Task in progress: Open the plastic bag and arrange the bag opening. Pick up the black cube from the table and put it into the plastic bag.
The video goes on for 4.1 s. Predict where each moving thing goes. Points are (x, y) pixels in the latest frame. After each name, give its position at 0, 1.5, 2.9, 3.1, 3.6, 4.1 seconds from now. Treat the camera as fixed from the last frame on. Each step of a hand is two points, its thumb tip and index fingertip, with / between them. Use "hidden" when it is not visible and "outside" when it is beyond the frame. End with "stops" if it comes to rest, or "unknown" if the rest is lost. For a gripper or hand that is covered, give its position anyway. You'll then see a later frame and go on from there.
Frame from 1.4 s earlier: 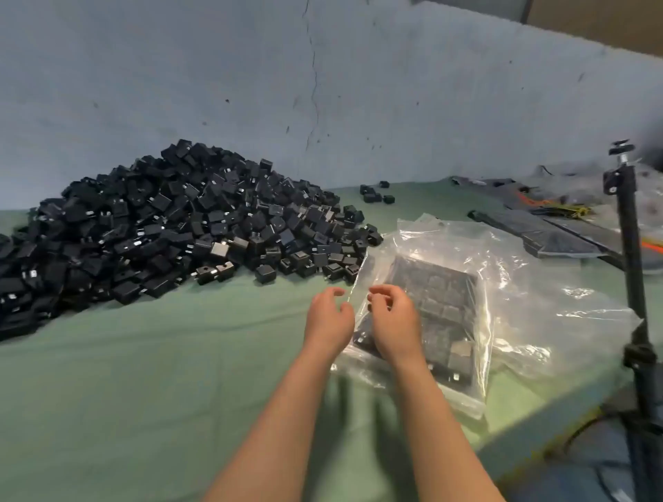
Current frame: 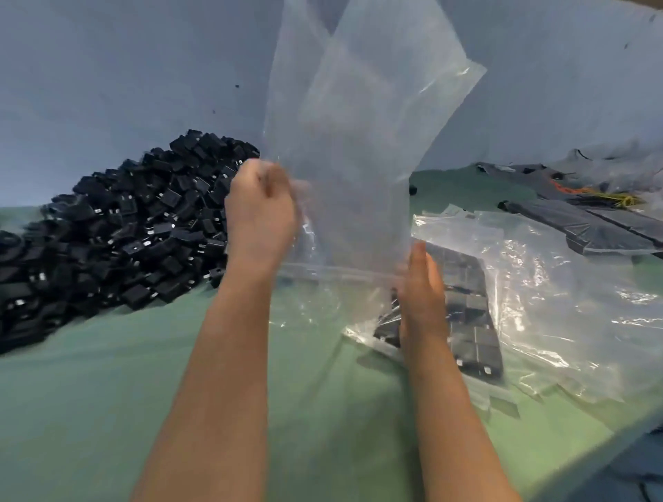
clear zip plastic bag: (337, 176) (300, 285) (193, 438) (204, 422) (225, 383) (225, 417)
second clear zip plastic bag: (378, 135) (451, 295) stops
black cube charger: (169, 288) (169, 288) (169, 288) (169, 288) (164, 290) (211, 331)
left hand: (273, 164)/(286, 181) (218, 255)/(268, 271) (152, 356)/(106, 343) (133, 351)/(78, 334) (175, 364)/(151, 320) (174, 347)/(162, 327)
right hand: (410, 241)/(402, 244) (368, 291)/(363, 283) (187, 335)/(209, 309) (209, 318)/(230, 298) (153, 297)/(165, 275) (217, 328)/(196, 321)

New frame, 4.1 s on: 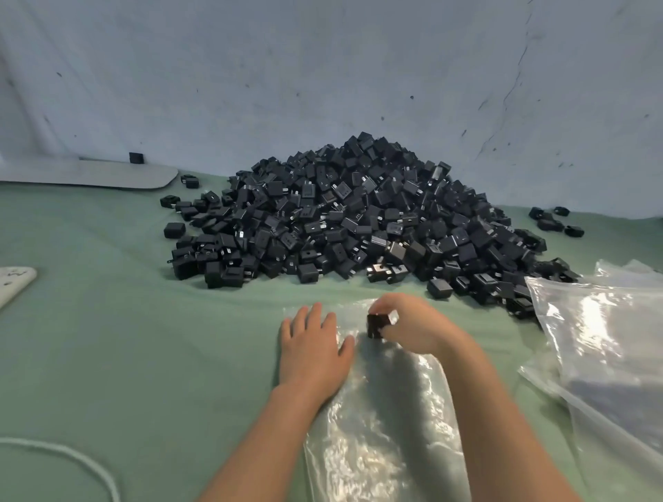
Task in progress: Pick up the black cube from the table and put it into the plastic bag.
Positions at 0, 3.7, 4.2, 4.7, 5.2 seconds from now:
clear zip plastic bag: (381, 414) (420, 434) (423, 430) (416, 418) (396, 416)
black cube charger: (378, 325) (329, 319) (326, 312) stops
black cube charger: (439, 289) (439, 289) (439, 289) (439, 289) (423, 301)
left hand: (348, 330)/(332, 307) (337, 327)/(336, 305) (353, 324)/(346, 307) (358, 331)/(353, 318) (353, 348)/(342, 307)

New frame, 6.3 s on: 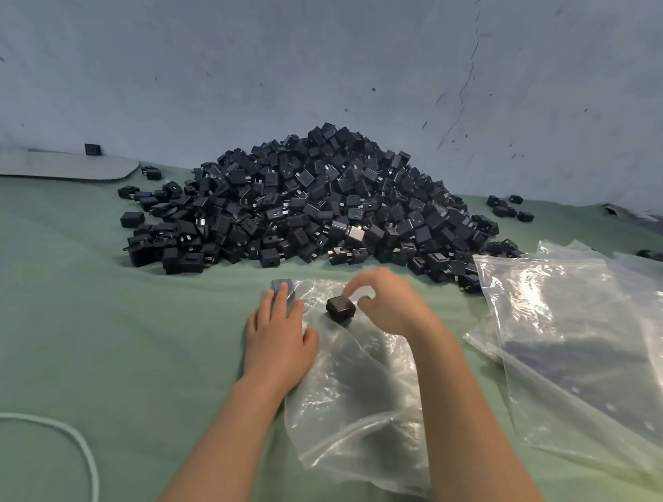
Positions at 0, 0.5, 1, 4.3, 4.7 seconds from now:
clear zip plastic bag: (356, 385) (351, 389) (353, 393) (371, 395) (372, 394)
black cube charger: (340, 307) (336, 312) (365, 294) (299, 289) (299, 289)
left hand: (309, 320)/(301, 288) (308, 321)/(301, 290) (345, 314)/(334, 286) (326, 300)/(312, 288) (333, 303)/(326, 296)
right hand: (366, 296)/(340, 293) (352, 323)/(324, 293) (364, 303)/(351, 279) unknown

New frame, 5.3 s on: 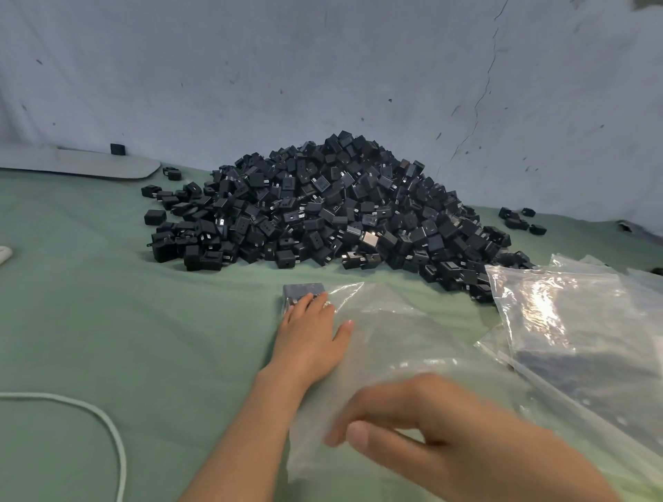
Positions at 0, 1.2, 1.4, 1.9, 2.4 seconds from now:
clear zip plastic bag: (388, 367) (363, 384) (355, 384) (367, 396) (370, 405)
black cube charger: (351, 261) (357, 259) (354, 264) (360, 312) (366, 318)
left hand: (347, 317)/(334, 302) (332, 317)/(320, 283) (332, 318)/(319, 284) (334, 318)/(320, 285) (340, 317)/(326, 292)
right hand: (345, 464)/(316, 474) (351, 269)/(359, 260) (351, 268)/(351, 257) (363, 319)/(371, 340) (363, 333)/(347, 316)

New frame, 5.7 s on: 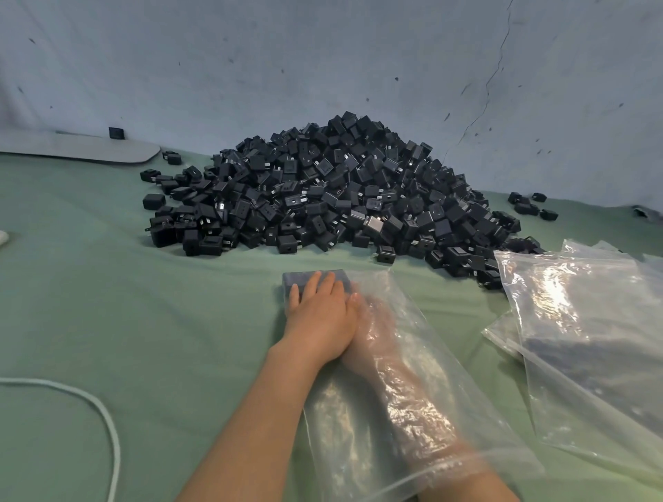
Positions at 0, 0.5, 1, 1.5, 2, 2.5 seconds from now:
clear zip plastic bag: (385, 383) (390, 380) (409, 384) (356, 368) (367, 371) (368, 375)
black cube charger: (385, 255) (385, 255) (385, 255) (388, 252) (390, 277) (404, 279)
left hand: (351, 291)/(339, 276) (364, 284)/(357, 287) (361, 301)/(351, 281) (358, 306)/(345, 273) stops

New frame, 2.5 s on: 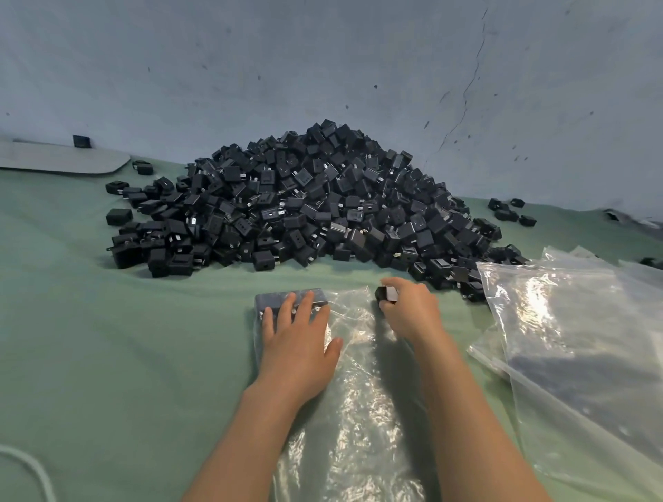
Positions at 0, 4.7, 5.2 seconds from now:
clear zip plastic bag: (350, 402) (367, 408) (368, 402)
black cube charger: (386, 295) (331, 297) (332, 296)
left hand: (338, 328)/(325, 292) (342, 320)/(329, 315) (361, 306)/(353, 297)

